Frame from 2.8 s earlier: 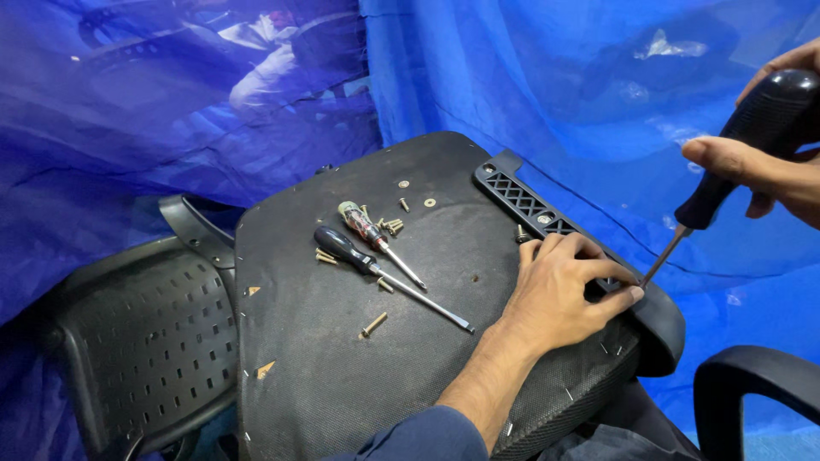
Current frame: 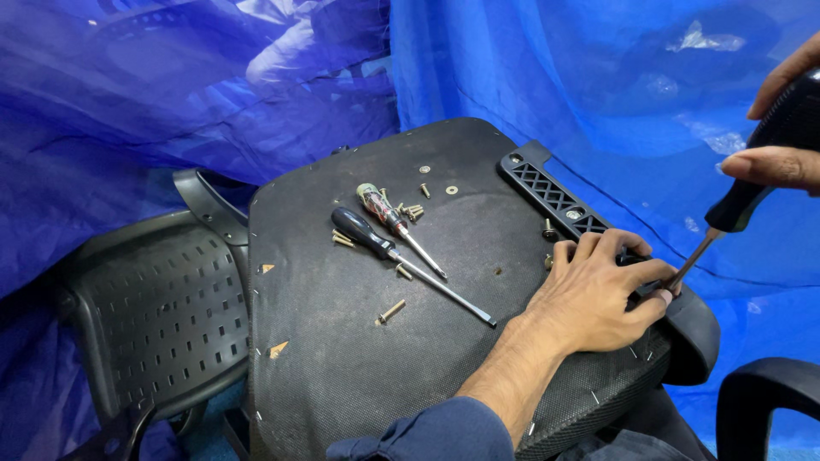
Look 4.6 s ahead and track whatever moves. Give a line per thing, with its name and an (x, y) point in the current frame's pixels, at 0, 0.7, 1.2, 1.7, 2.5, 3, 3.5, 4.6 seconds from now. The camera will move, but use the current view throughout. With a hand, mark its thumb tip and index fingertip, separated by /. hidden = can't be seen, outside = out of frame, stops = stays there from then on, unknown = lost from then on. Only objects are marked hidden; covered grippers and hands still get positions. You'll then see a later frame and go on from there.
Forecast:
large black-handled screwdriver: (743, 199) (747, 207) (746, 199) (743, 200) (737, 199) (758, 220) (761, 197) (757, 201)
left hand: (668, 305)/(672, 281) (671, 306)/(674, 283) (678, 306)/(669, 281) (676, 309)/(669, 280) (674, 310)/(669, 282) (674, 309)/(671, 284) (677, 309)/(673, 285) (695, 301)/(680, 283)
right hand: (735, 169)/(774, 126) (754, 156)/(778, 131) (752, 125)/(779, 116) (791, 159)/(794, 129) (768, 160)/(766, 131) (731, 128)/(762, 170) (769, 97)/(797, 90) (748, 90)/(746, 141)

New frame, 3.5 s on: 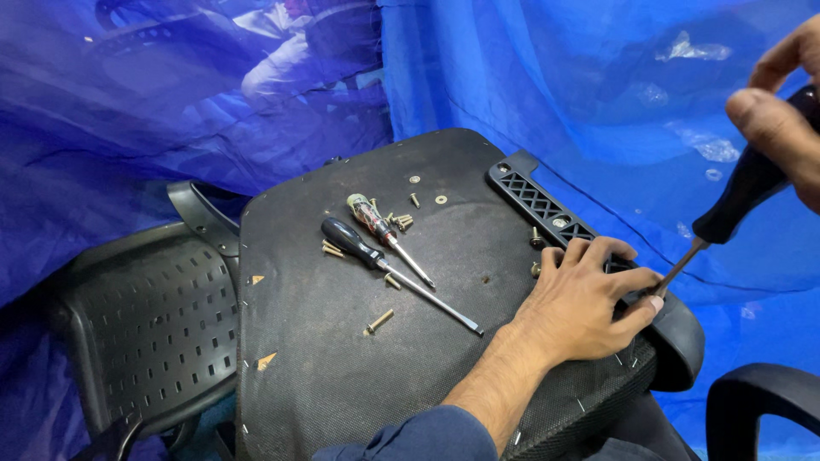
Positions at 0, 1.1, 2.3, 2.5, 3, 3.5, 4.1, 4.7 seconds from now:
large black-handled screwdriver: (735, 202) (721, 208) (708, 200) (704, 206) (702, 205) (728, 198) (729, 199) (726, 186)
left hand: (657, 312)/(654, 289) (675, 304)/(660, 286) (668, 294)/(664, 273) (669, 295)/(665, 274) (668, 298)/(663, 279) (660, 301)/(652, 284) (656, 302)/(650, 282) (651, 300)/(646, 280)
right hand: (739, 106)/(767, 99) (706, 102)/(711, 149) (708, 172)/(717, 125) (676, 159)/(721, 138) (664, 149)/(701, 125) (753, 174)/(732, 134) (754, 166)/(744, 125) (718, 103)/(737, 109)

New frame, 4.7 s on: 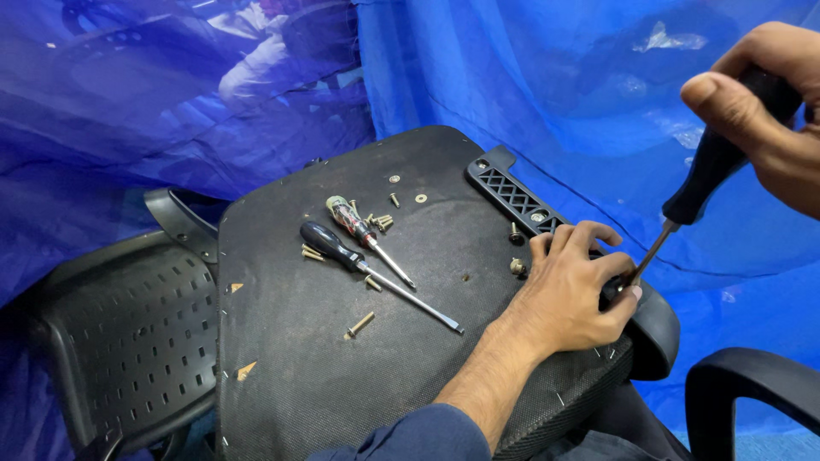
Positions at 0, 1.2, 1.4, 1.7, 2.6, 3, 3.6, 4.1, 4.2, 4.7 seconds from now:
large black-handled screwdriver: (702, 179) (686, 186) (683, 193) (666, 196) (681, 184) (683, 186) (696, 182) (689, 185) (693, 180) (698, 180)
right hand: (690, 97)/(710, 103) (652, 127)/(686, 136) (665, 150)/(678, 135) (653, 161)/(667, 113) (663, 133)/(667, 117) (670, 118)/(692, 122) (691, 111)/(717, 92) (673, 128)/(708, 101) (677, 117)/(719, 104) (718, 124)/(732, 93)

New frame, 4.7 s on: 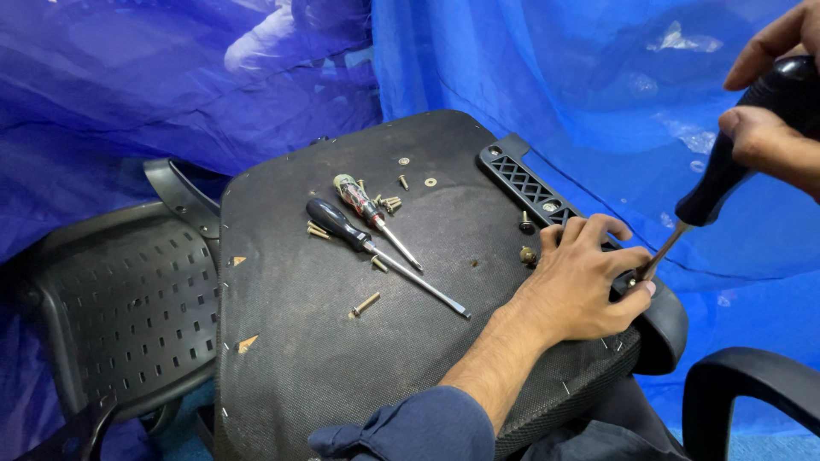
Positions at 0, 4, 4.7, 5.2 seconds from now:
right hand: (743, 124)/(760, 93) (720, 113)/(733, 104) (739, 107)/(756, 102) unknown

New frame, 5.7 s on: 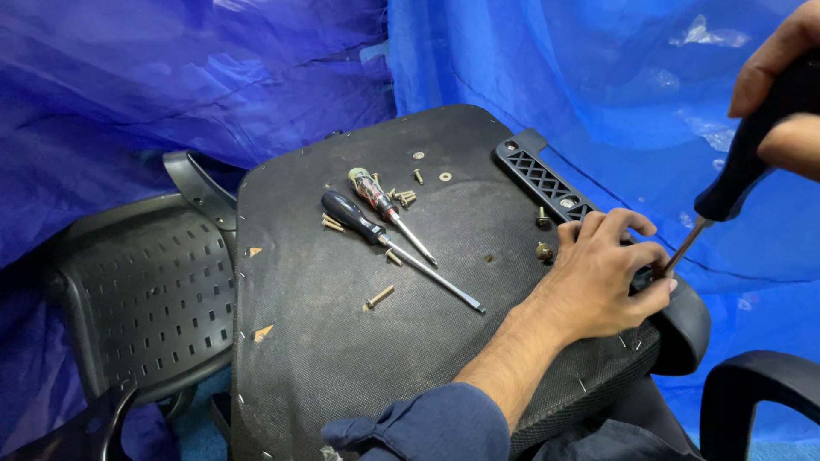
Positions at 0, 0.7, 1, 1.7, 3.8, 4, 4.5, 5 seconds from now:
large black-handled screwdriver: (735, 177) (730, 174) (733, 179) (738, 189) (736, 159) stops
right hand: (764, 153)/(766, 120) (729, 108)/(741, 94) (755, 128)/(746, 103) (729, 92)/(718, 105) (770, 103)/(782, 58) (737, 106)/(766, 35) (763, 110)/(786, 83) (763, 93)/(769, 52)

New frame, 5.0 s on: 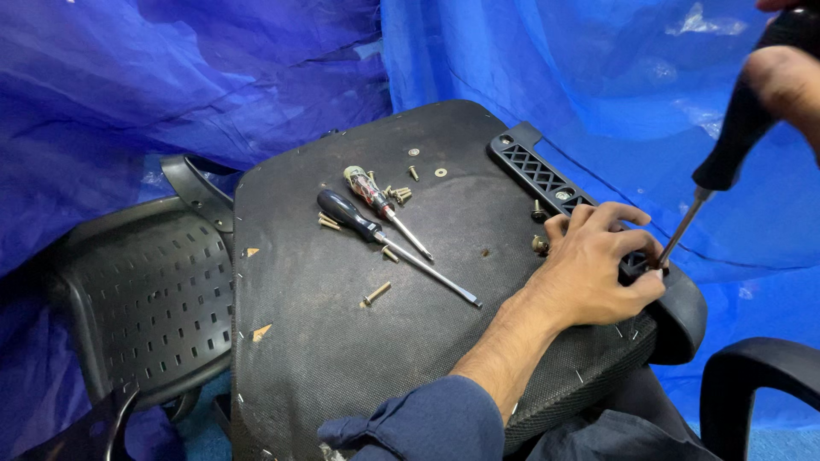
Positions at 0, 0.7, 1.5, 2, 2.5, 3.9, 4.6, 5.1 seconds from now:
large black-handled screwdriver: (733, 143) (720, 148) (719, 154) (665, 196) (676, 181) (701, 168) (716, 177) (707, 165)
right hand: (757, 76)/(762, 34) (764, 96)/(771, 73) (710, 81)/(729, 28) (624, 163)/(619, 97) (656, 142)/(630, 94) (645, 166)/(637, 148) (639, 160)/(635, 154) (668, 124)/(711, 79)

